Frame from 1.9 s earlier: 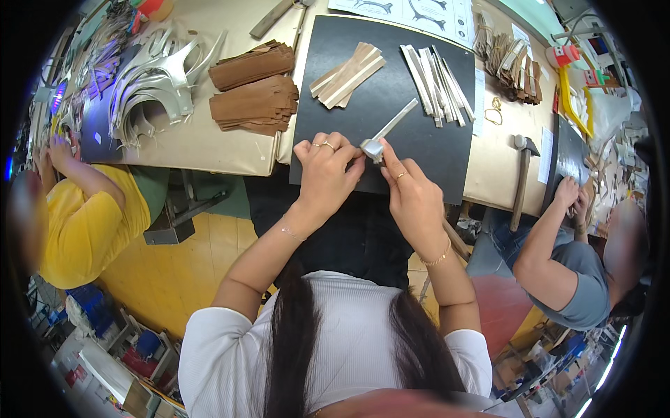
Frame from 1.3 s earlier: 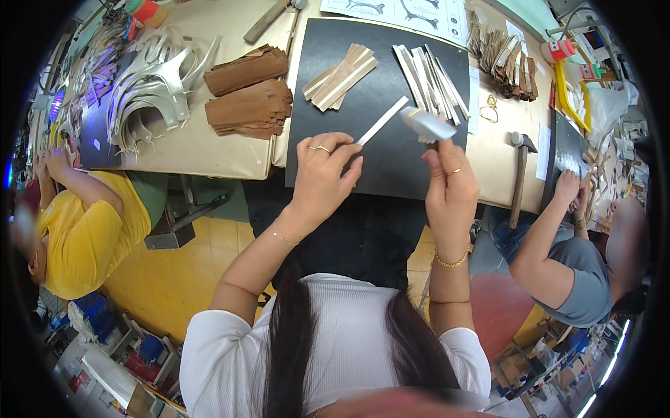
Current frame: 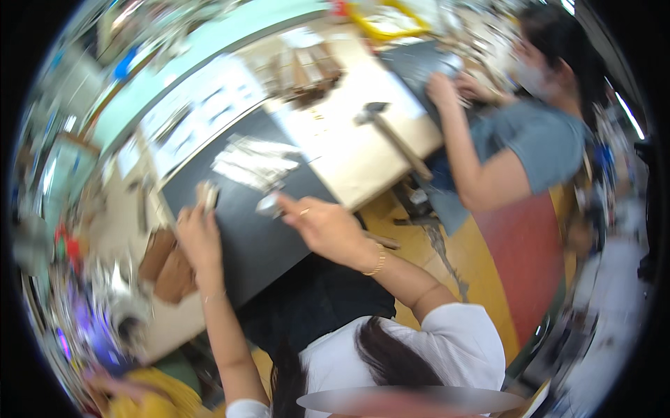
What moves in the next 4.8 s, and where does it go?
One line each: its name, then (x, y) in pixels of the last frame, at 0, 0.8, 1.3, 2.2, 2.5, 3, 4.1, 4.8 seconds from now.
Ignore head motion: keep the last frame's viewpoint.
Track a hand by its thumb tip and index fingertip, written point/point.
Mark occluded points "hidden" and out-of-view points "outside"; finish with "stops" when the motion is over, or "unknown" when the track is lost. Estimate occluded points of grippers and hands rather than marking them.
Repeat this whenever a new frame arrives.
steel-headed hammer with wooden handle: (272, 206) (275, 209) (289, 212) (283, 215) stops
tan and silver leather strip: hidden (227, 236) (269, 224) (277, 225) stops
stack of tan strips with white centre stripes: (207, 196) (205, 219) stops
left hand: (209, 213)/(200, 205) (224, 241)/(227, 239) (265, 231)/(260, 221) (271, 239)/(274, 224) (270, 243)/(274, 224) (274, 238)/(275, 222) (275, 224)/(272, 224) (277, 226)/(274, 228)
right hand: (289, 219)/(277, 197) (291, 224)/(277, 198) (303, 221)/(288, 199) (298, 221)/(282, 202) (295, 222)/(276, 201) (294, 217)/(275, 198) (299, 222)/(280, 201) (294, 220)/(276, 200)

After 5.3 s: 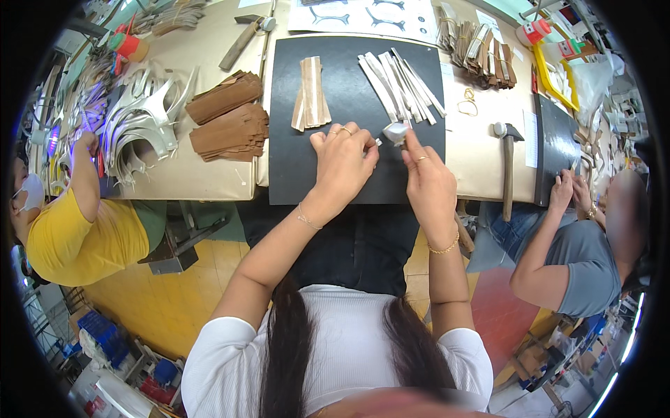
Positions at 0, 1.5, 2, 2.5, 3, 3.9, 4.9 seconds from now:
steel-headed hammer with wooden handle: (398, 135) (397, 139) (390, 140) (390, 140) (402, 134) (380, 148) (377, 150)
tan and silver leather strip: (375, 144) (378, 145) (372, 145) (367, 149) (371, 146) (365, 151) (358, 153)
left hand: (372, 149)/(368, 150) (376, 151)/(372, 151) (370, 152)/(366, 151) (363, 156)/(361, 154) (363, 158)/(360, 157) (365, 158)/(360, 157) (356, 163)/(351, 161)
right hand: (404, 154)/(406, 126) (405, 158)/(404, 130) (399, 158)/(399, 127) (401, 158)/(399, 130) (402, 157)/(407, 123) (392, 166)/(391, 139) (389, 169)/(385, 141)

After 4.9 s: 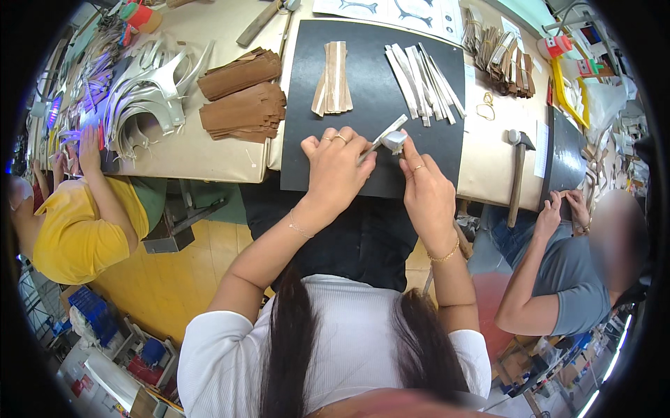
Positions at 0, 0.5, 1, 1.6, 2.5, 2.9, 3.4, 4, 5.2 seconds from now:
steel-headed hammer with wooden handle: (395, 143) (387, 141) (395, 133) (402, 140) (374, 153) (375, 156) (375, 156) (355, 172) (421, 158)
left hand: (371, 154)/(366, 152) (368, 152)/(363, 153) (366, 152)/(361, 153) (365, 154)/(360, 156) (358, 160)/(352, 161) (353, 163)/(348, 164) (349, 167)/(345, 168) (336, 176)/(333, 173) (366, 188)/(370, 161)
right hand: (404, 164)/(404, 135) (399, 161)/(398, 130) (405, 153)/(404, 126) (400, 161)/(404, 128) (384, 173)/(379, 141) (387, 172)/(385, 136) (385, 173)/(379, 140) (374, 187)/(365, 152) (422, 178)/(431, 152)

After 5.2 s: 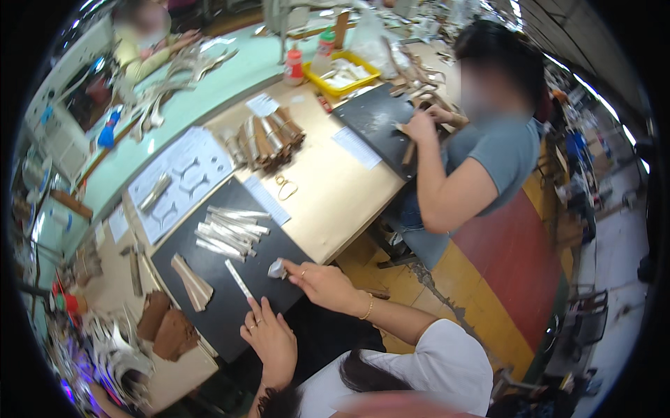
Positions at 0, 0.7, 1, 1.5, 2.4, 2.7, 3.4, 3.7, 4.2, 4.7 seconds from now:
steel-headed hammer with wooden handle: (278, 271) (265, 266) (261, 262) (258, 258) (268, 263) (268, 264) (273, 267) (274, 268) (283, 266) (274, 282)
narrow folded silver leather strip: (219, 247) (219, 247) (194, 253) (190, 244) stops
tan and silver leather strip: (242, 286) (238, 283) (214, 271) (222, 259) (237, 250) stops
tan and silver leather strip: hidden hidden hidden hidden hidden hidden (171, 261) (150, 272) (249, 300) (258, 289)
stack of tan strips with white centre stripes: (193, 283) (193, 283) (193, 283) (193, 283) (184, 271) (189, 270) (191, 275) (191, 284) stops
left hand: (278, 316)/(262, 300) (254, 305)/(245, 295) (242, 276)/(227, 265) (239, 261)/(219, 246) (195, 270)/(175, 260) (189, 280)/(187, 273) (185, 282)/(177, 271) (177, 283)/(162, 269) (246, 318)/(243, 299) (258, 293)/(250, 285)
right hand: (292, 280)/(280, 259) (277, 275)/(266, 257) (271, 271)/(261, 256) (269, 269)/(260, 253) (279, 271)/(271, 255) (281, 272)/(272, 256) (286, 275)/(278, 258) (287, 276)/(279, 258) (295, 274)/(287, 258) (288, 286)/(272, 270)

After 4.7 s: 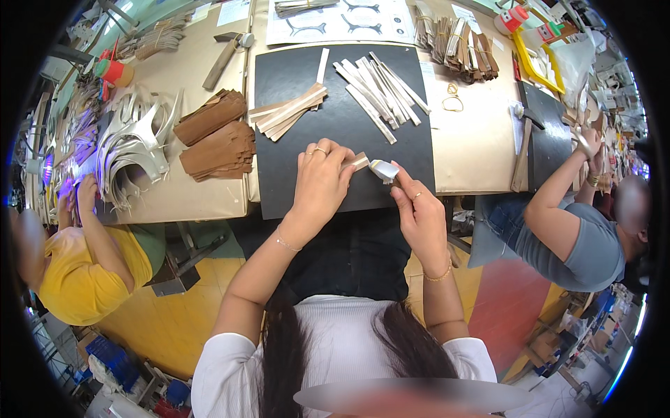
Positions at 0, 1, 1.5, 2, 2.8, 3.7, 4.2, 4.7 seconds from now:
steel-headed hammer with wooden handle: (385, 172) (377, 152) (378, 150) (383, 157) (379, 156) (374, 153) (378, 148) (373, 146)
left hand: (351, 168)/(350, 155) (353, 171)/(361, 160) (360, 175)/(362, 162) (359, 162)/(355, 161) (359, 160)/(356, 160) (358, 165)/(352, 161) (354, 164)/(350, 164) (357, 158)/(354, 157)
right hand: (395, 187)/(394, 161) (388, 169)/(386, 138) (390, 168)/(387, 138) (392, 176)/(390, 146) (388, 174)/(385, 144) (384, 171)/(381, 142) (387, 168)/(386, 136) (387, 160)/(386, 132)

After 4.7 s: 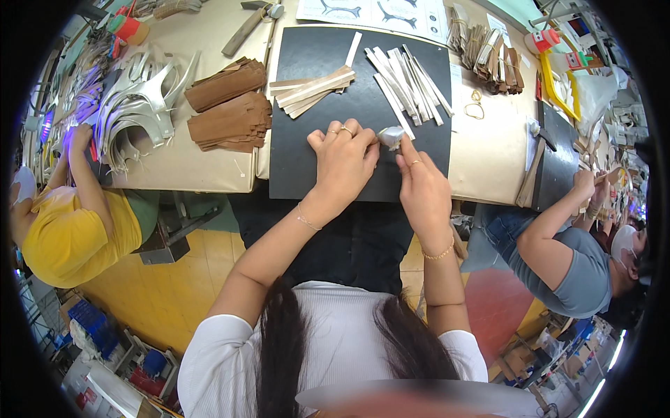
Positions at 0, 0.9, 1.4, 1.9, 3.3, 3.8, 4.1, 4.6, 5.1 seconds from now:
steel-headed hammer with wooden handle: (393, 139) (416, 123) (395, 134) (408, 123) (384, 147) (393, 137) (375, 149) stops
tan and silver leather strip: (373, 143) (376, 137) (370, 140) (373, 138) (363, 151) (363, 145) (357, 151) stops
left hand: (373, 148)/(370, 146) (373, 144)/(368, 143) (366, 146)/(363, 147) (366, 146)/(362, 147) (356, 161)/(350, 163) (356, 157)/(351, 157) (353, 161)/(350, 155) (351, 159)/(347, 160) (346, 164)/(344, 162)
right hand: (405, 155)/(408, 127) (411, 147)/(415, 115) (405, 153)/(405, 128) (406, 149)/(409, 119) (393, 166)/(391, 137) (389, 161)/(389, 129) (384, 168)/(382, 138) stops

